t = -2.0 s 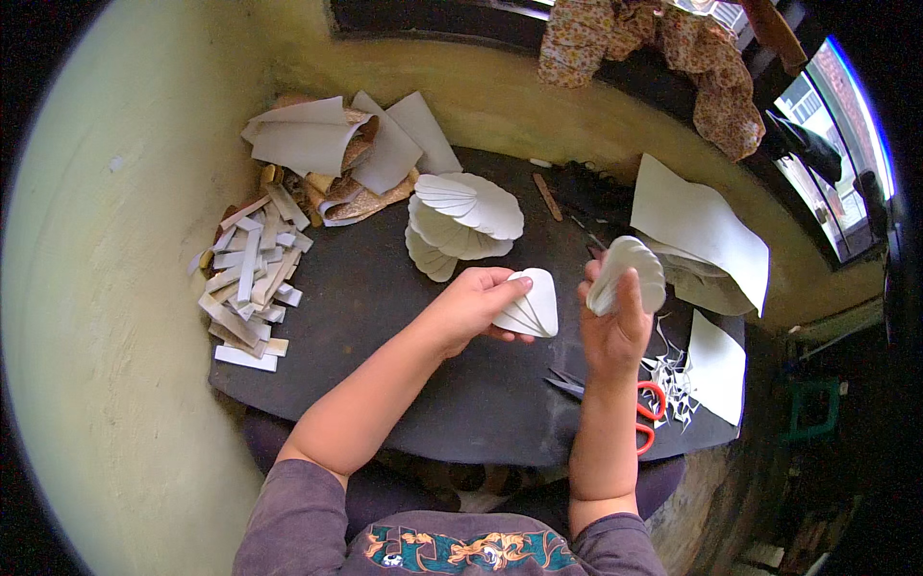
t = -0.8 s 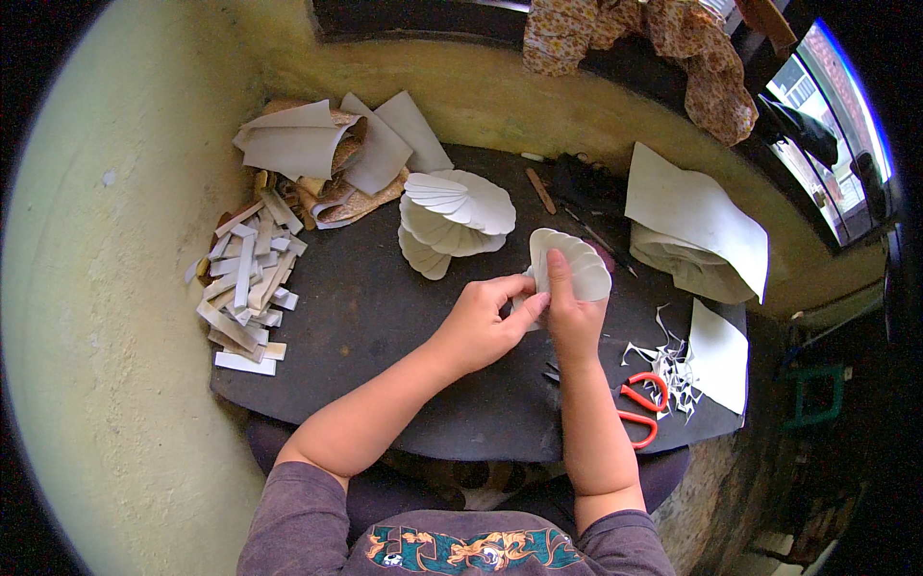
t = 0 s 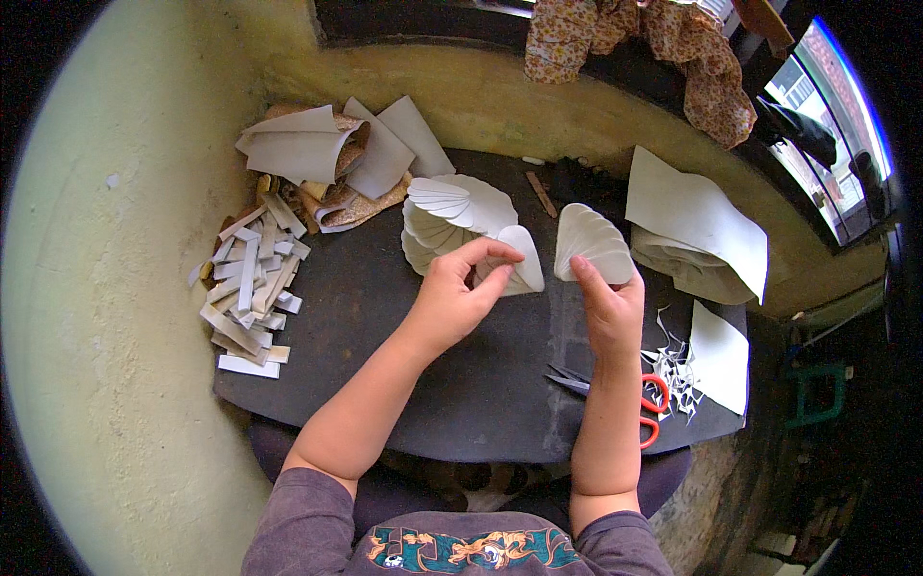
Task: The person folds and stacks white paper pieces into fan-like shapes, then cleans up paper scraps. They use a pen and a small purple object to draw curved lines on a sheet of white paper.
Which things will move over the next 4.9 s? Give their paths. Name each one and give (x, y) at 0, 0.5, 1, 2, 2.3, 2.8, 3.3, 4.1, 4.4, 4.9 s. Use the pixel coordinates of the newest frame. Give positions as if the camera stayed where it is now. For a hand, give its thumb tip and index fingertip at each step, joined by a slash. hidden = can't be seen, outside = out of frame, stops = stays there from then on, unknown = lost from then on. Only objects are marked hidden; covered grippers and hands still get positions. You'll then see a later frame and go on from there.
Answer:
small white paper petal fan: (516, 261) (502, 251) (495, 249) (491, 255) (492, 255) hidden hidden hidden hidden hidden
white paper petal fan: (591, 245) (565, 257) (556, 258) (551, 257) (548, 256) (525, 269) (524, 262) (537, 246) (539, 252) (541, 242)
left hand: (508, 272)/(516, 262) (503, 259)/(499, 225) (499, 257)/(498, 225) (505, 260)/(504, 228) (506, 260)/(505, 229) (503, 252)/(506, 254) (497, 244)/(504, 248) (502, 259)/(504, 254) (502, 261)/(504, 259) (498, 248)/(506, 243)
right hand: (575, 259)/(578, 245) (549, 275)/(554, 253) (541, 277)/(545, 253) unknown

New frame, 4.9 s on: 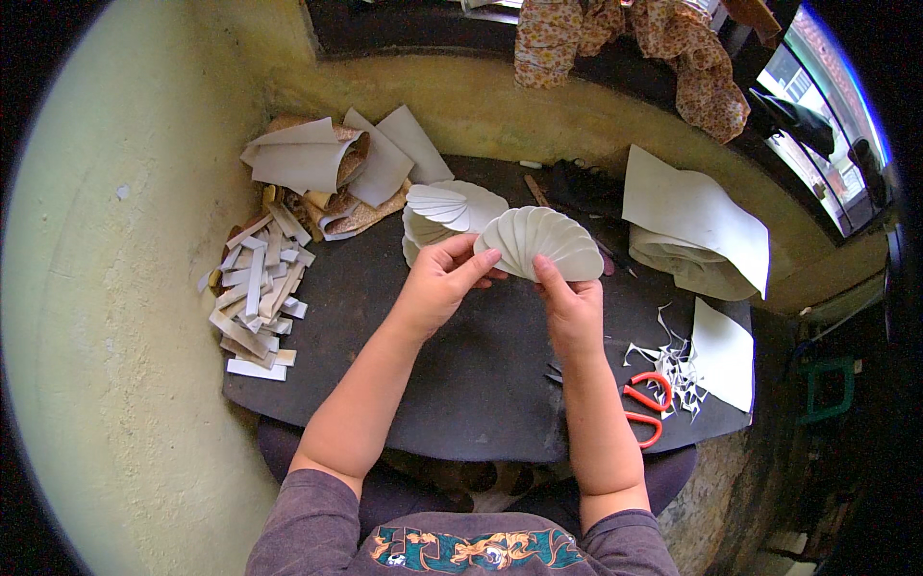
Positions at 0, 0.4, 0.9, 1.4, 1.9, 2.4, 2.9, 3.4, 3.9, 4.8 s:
white paper petal fan: (538, 243) (531, 248) (530, 245) (513, 270) (530, 312) (529, 314) (523, 306) (532, 329) (552, 312) (535, 313)
left hand: (496, 251)/(505, 246) (497, 250)/(507, 251) (494, 245)/(503, 242) (479, 242)/(482, 243) (502, 264)/(510, 274) (501, 261)/(510, 274) (496, 255)/(503, 271) (508, 261)/(516, 278) stops
right hand: (539, 260)/(542, 240) (531, 264)/(534, 243) (529, 261)/(532, 242) (552, 267)/(543, 235) (524, 279)/(527, 267) (522, 285)/(526, 271) (513, 314)/(512, 307) (517, 356)/(507, 348) (557, 275)/(558, 256) (536, 278)/(535, 263)

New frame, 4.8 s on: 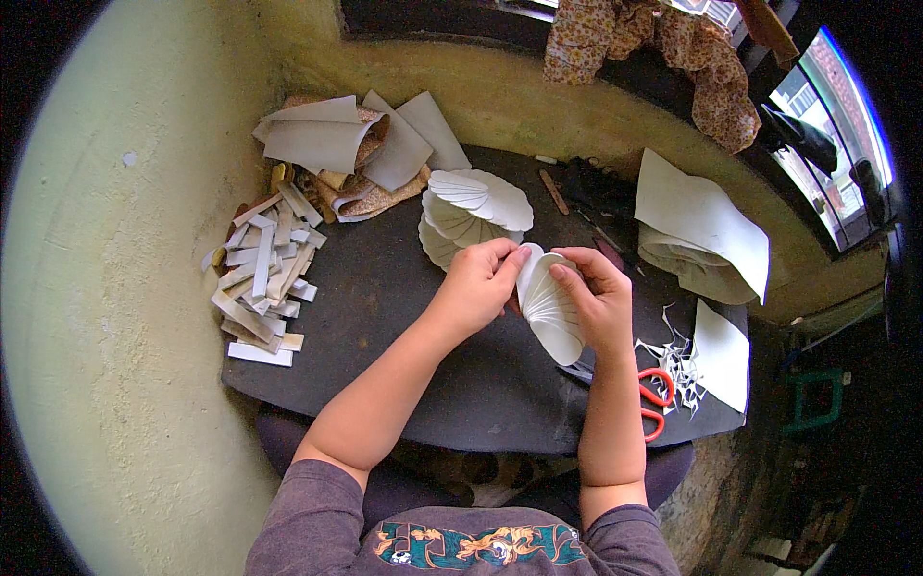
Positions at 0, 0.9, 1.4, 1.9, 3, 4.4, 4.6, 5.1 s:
white paper petal fan: (551, 305) (550, 307) (552, 306) (563, 308) (569, 305) (556, 272) (554, 273) (552, 251)
left hand: (528, 250)/(533, 264) (530, 251)/(536, 268) (529, 247)/(541, 268) (549, 277)/(547, 280) (555, 310)/(550, 308) (548, 281)/(549, 285) (548, 281)/(551, 285) (541, 260)/(547, 276)
right hand: (554, 270)/(553, 256) (549, 276)/(554, 260) (550, 275)/(560, 260) (561, 268)/(562, 259) (584, 251)/(571, 270) (602, 239)/(570, 263) (598, 243)/(568, 264) (583, 251)/(571, 266)

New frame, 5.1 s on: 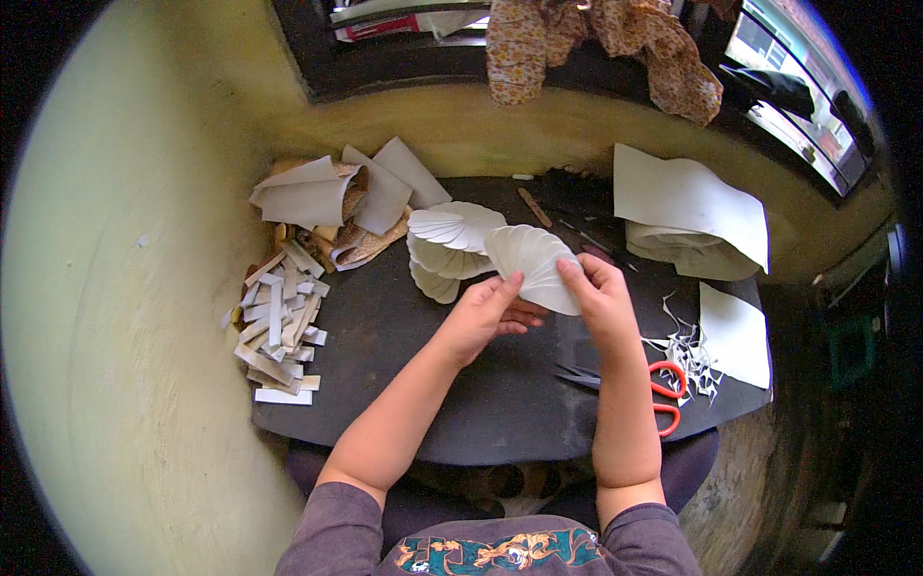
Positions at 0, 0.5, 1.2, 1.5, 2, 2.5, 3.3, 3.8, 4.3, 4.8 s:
white paper petal fan: (534, 266) (578, 226) (552, 236) (550, 239) (547, 245) (602, 224) (614, 273) (608, 275) (593, 259) (585, 261)
large white paper petal spiral: (453, 246) (453, 246) (444, 238) (427, 227) (437, 237) (476, 244) (508, 255) (511, 253) (518, 255) (517, 237)
left hand: (522, 277)/(535, 290) (385, 227)/(382, 217) (407, 230)/(418, 224) (398, 236)/(413, 228) (407, 243)/(432, 225) (424, 254)/(438, 225) (477, 301)/(484, 276) (486, 302)/(497, 279) (490, 322)/(500, 272) (449, 252)/(459, 234)
right hand: (561, 260)/(555, 277) (594, 238)/(584, 236) (560, 253)/(556, 245) (553, 262)/(559, 239) (554, 275)/(569, 228) (607, 253)/(625, 212) (616, 267)/(602, 260) (611, 264)/(598, 255) (600, 262)/(576, 240) (593, 267)/(579, 230)

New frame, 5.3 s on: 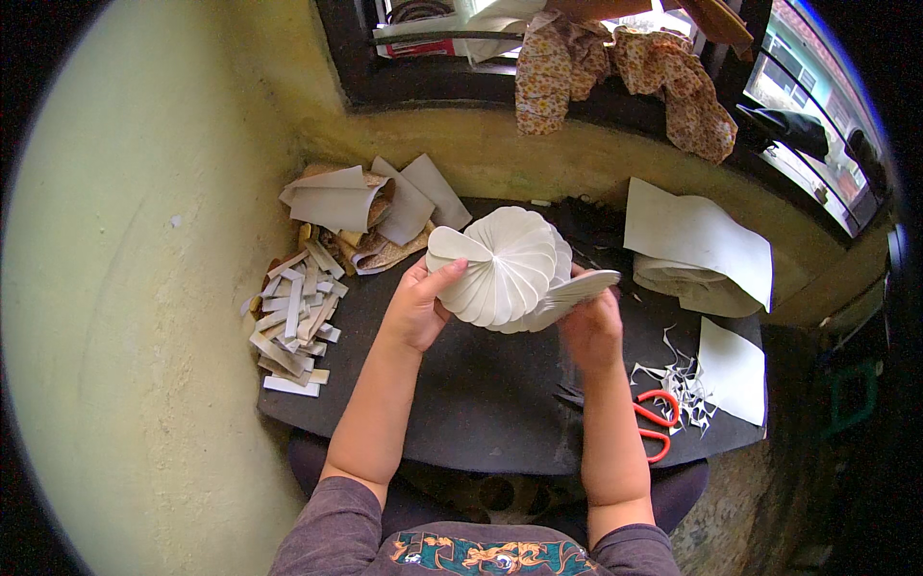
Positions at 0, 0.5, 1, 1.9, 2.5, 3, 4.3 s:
white paper petal fan: (568, 297) (597, 285) (577, 297) (546, 302) stops
large white paper petal spiral: (499, 268) (504, 307) (501, 330) (506, 325) stops
left hand: (458, 261)/(468, 247) (486, 296)/(494, 280) (494, 310)/(504, 291) (500, 305)/(505, 279) (503, 305)/(507, 280) (503, 305)/(506, 281) (514, 305)/(514, 289)
right hand: (590, 294)/(572, 269) (610, 293)/(620, 290) (596, 313)/(598, 285) (556, 323)/(569, 269) (556, 322)/(567, 268) (554, 321)/(566, 269) (546, 322)/(559, 269)

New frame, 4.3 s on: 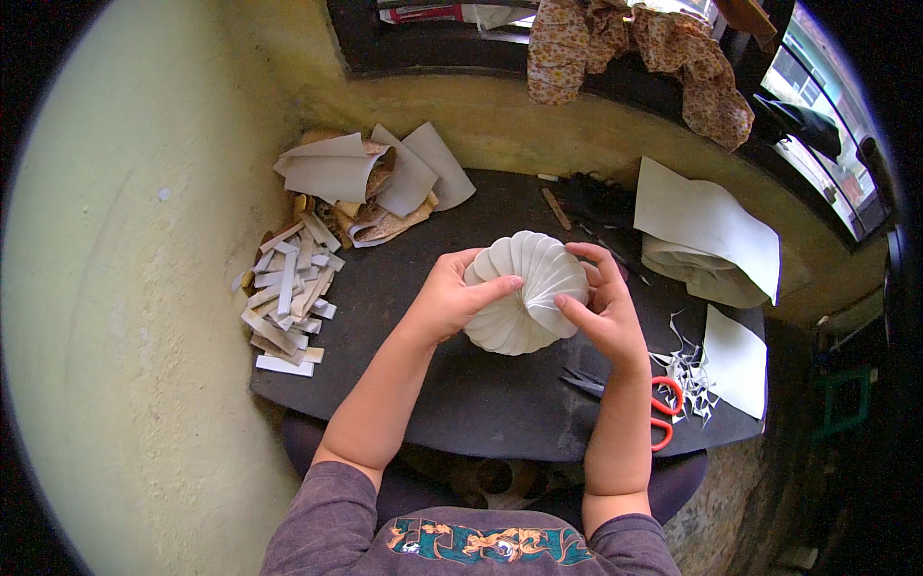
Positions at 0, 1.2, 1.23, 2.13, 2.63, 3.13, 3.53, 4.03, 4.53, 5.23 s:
white paper petal fan: (551, 282) (541, 272) (541, 272) (561, 317) (565, 320) (561, 320) (561, 320) (560, 321) (555, 294) (554, 281)
large white paper petal spiral: (518, 298) (514, 294) (514, 295) (524, 327) (519, 331) (523, 332) (523, 334) (522, 334) (519, 310) (523, 296)
left hand: (522, 282)/(521, 266) (515, 280)/(511, 257) (515, 280)/(512, 257) (526, 296)/(536, 288) (523, 292)/(534, 281) (527, 299)/(536, 286) (528, 301)/(539, 289) (527, 301)/(538, 289) (521, 277)/(526, 272) (526, 287)/(523, 258)
right hand: (554, 302)/(570, 247) (535, 302)/(531, 286) (535, 302)/(531, 287) (550, 297)/(557, 269) (552, 308)/(555, 278) (549, 306)/(551, 270) (549, 307)/(550, 269) (546, 306)/(547, 272) (550, 309)/(570, 245) (541, 303)/(567, 242)

